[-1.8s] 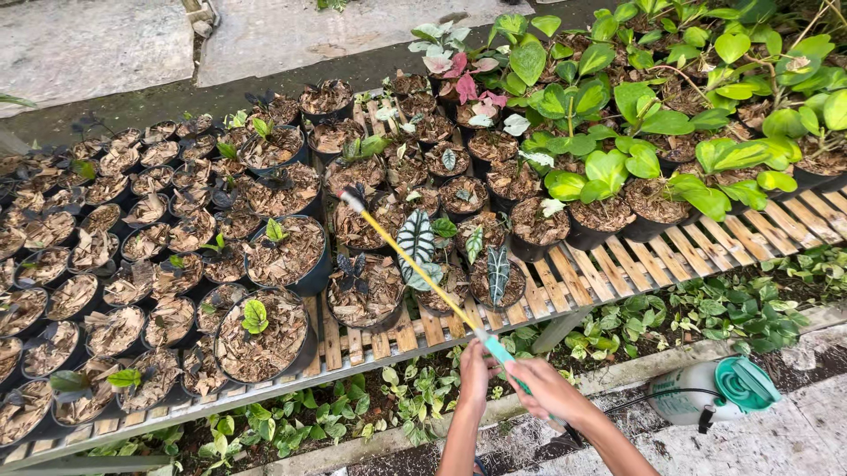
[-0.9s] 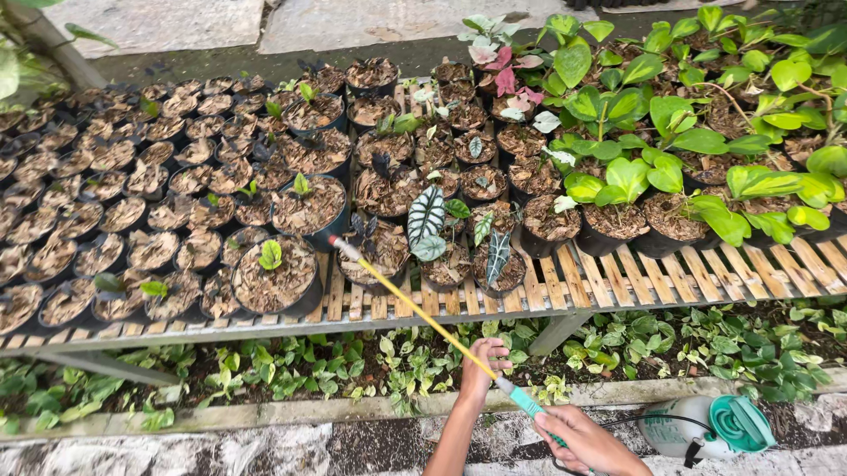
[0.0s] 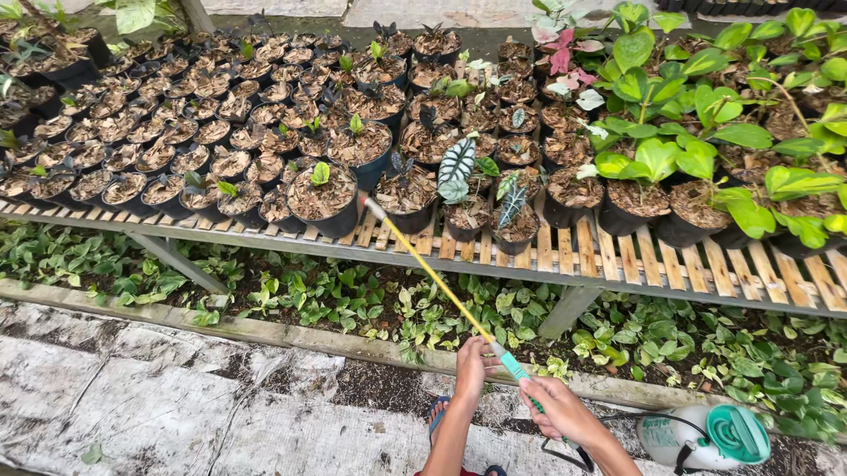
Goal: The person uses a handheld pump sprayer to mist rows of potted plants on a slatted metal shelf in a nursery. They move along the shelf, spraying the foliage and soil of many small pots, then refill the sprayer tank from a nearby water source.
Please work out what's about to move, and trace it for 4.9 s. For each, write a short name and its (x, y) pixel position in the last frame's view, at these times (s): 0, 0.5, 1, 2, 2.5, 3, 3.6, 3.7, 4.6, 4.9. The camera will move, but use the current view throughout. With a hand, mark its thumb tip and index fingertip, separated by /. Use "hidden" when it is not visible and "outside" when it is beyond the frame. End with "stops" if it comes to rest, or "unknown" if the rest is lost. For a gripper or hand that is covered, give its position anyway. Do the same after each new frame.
yellow spray wand with teal handle: (495, 345) (531, 359) (539, 333) (520, 268) (508, 268) (529, 279) (530, 279) (535, 283) (711, 349) (794, 380)
left hand: (479, 340)/(493, 338) (498, 354)/(513, 353) (495, 357)/(510, 356) (490, 304)/(511, 309) (507, 277)/(535, 284) (522, 283)/(545, 305) (525, 283)/(541, 308) (530, 287)/(545, 313) (703, 380)/(695, 363) (799, 417)/(794, 394)
right hand: (524, 380)/(531, 404) (559, 399)/(562, 425) (556, 374)/(551, 402) (532, 303)/(528, 328) (521, 304)/(519, 325) (537, 313)/(527, 334) (537, 313)/(525, 331) (541, 317)/(529, 333) (704, 394)/(672, 390) (788, 433)/(746, 426)

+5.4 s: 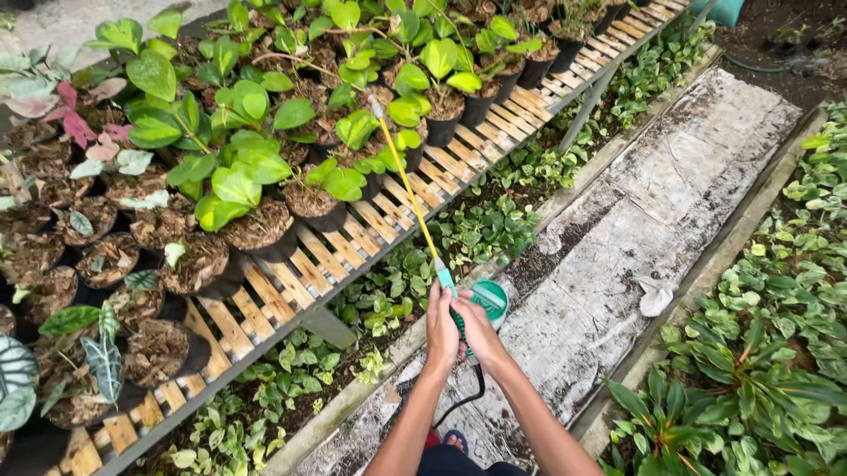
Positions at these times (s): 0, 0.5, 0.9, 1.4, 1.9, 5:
yellow spray wand with teal handle: (439, 264) (415, 227) (397, 192) (431, 235) (413, 254) (482, 99)
left hand: (445, 290)/(447, 275) (425, 252)/(422, 240) (410, 215)/(408, 207) (444, 253)/(439, 244) (432, 272)/(421, 262) (496, 132)/(482, 117)
right hand: (457, 297)/(441, 305) (441, 259)/(427, 279) (423, 222)/(408, 233) (475, 240)/(468, 263) (514, 293)/(519, 303) unknown

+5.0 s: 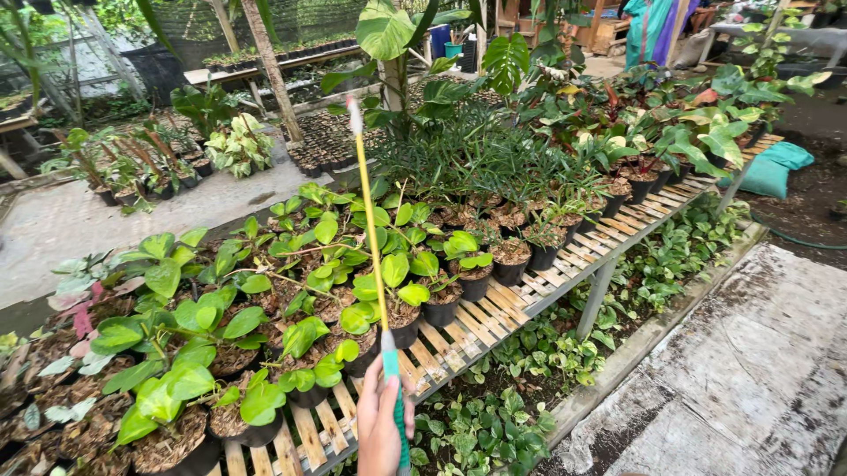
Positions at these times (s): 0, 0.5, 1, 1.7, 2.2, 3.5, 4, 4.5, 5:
yellow spray wand with teal handle: (386, 338) (394, 158) (425, 16) (430, 6) outside outside outside outside outside
left hand: (393, 377)/(391, 354) (410, 213)/(404, 178) (452, 87)/(435, 49) (454, 80)/(441, 40) (384, 91)/(398, 51) (524, 100)/(491, 67) (464, 110)/(445, 80) (425, 153)/(419, 125) (442, 164)/(432, 129)

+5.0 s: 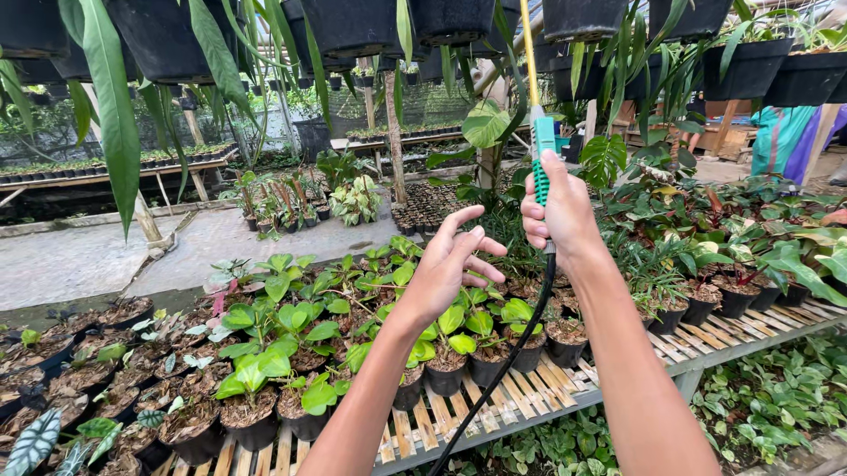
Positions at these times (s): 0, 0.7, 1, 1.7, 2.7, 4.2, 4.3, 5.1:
yellow spray wand with teal handle: (537, 115) (517, 120) (547, 114) (673, 125) (698, 171) (590, 80) (593, 77) (644, 95)
left hand: (477, 232)/(481, 209) (473, 243)/(479, 222) (482, 251)/(489, 231) (523, 264)/(533, 246) (548, 269)/(563, 257) (509, 264)/(529, 262) stops
right hand: (547, 151)/(529, 191) (535, 154)/(522, 194) (556, 151)/(540, 188) (670, 161)/(648, 196) (703, 207)/(674, 239) (607, 113)/(591, 156) (607, 108)/(589, 152) (650, 125)/(629, 167)

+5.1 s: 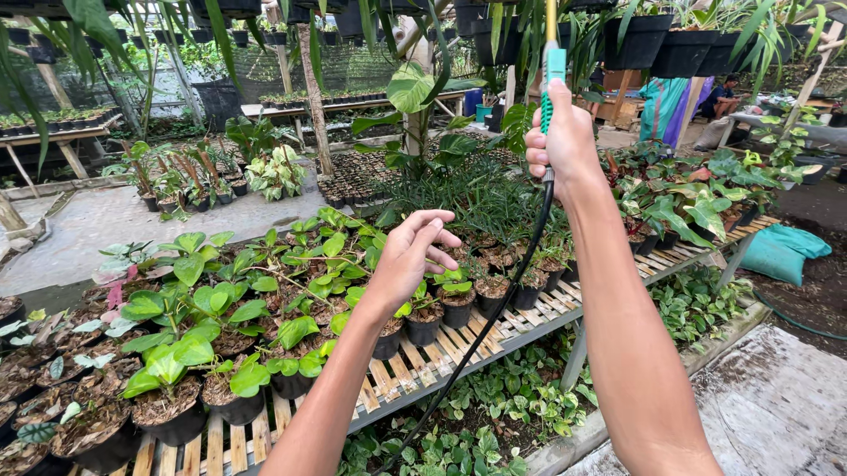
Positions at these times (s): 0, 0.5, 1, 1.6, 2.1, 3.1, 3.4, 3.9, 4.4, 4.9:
yellow spray wand with teal handle: (552, 49) (571, 63) (571, 71) (465, 92) (348, 94) (244, 143) (244, 122) (214, 144) (251, 275) (238, 244)
left hand: (433, 222)/(450, 217) (442, 233)/(456, 227) (432, 230)/(447, 225) (410, 227)/(426, 221) (325, 228)/(344, 221) (172, 265)/(201, 252) (139, 283)/(173, 268) (100, 304)/(140, 286) (78, 320)/(123, 299) (87, 324)/(133, 304)
right hand: (558, 79)/(541, 121) (581, 92)/(563, 133) (577, 101)/(555, 139) (494, 130)/(488, 175) (386, 136)/(390, 180) (279, 185)/(281, 228) (275, 166)/(278, 212) (252, 192)/(257, 237) (281, 318)/(282, 356) (272, 299)/(275, 338)

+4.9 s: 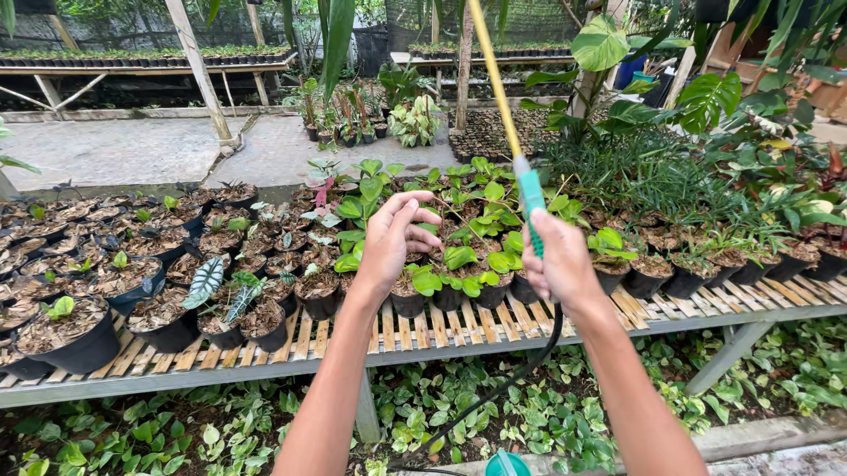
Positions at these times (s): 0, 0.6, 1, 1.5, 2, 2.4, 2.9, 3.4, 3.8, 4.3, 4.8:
yellow spray wand with teal handle: (521, 167) (527, 157) (554, 101) (537, 65) (543, 114) (508, 141) (489, 107) (426, 117) (437, 68) (415, 62) (371, 87)
left hand: (412, 203)/(430, 197) (449, 217)/(466, 212) (459, 215)/(474, 211) (451, 210)/(465, 206) (433, 212)/(447, 208) (431, 213)/(444, 209) (420, 215)/(433, 210) (378, 217)/(391, 211) (357, 222)/(371, 216) (352, 223)/(366, 216) (360, 221)/(373, 215)
right hand: (538, 213)/(528, 243) (545, 193)/(534, 223) (569, 144)/(554, 179) (555, 104)/(543, 142) (556, 164)/(537, 196) (528, 188)/(519, 217) (507, 156)/(496, 189) (453, 157)/(448, 191) (449, 112)/(440, 150) (429, 103)/(421, 143) (403, 125)/(405, 164)

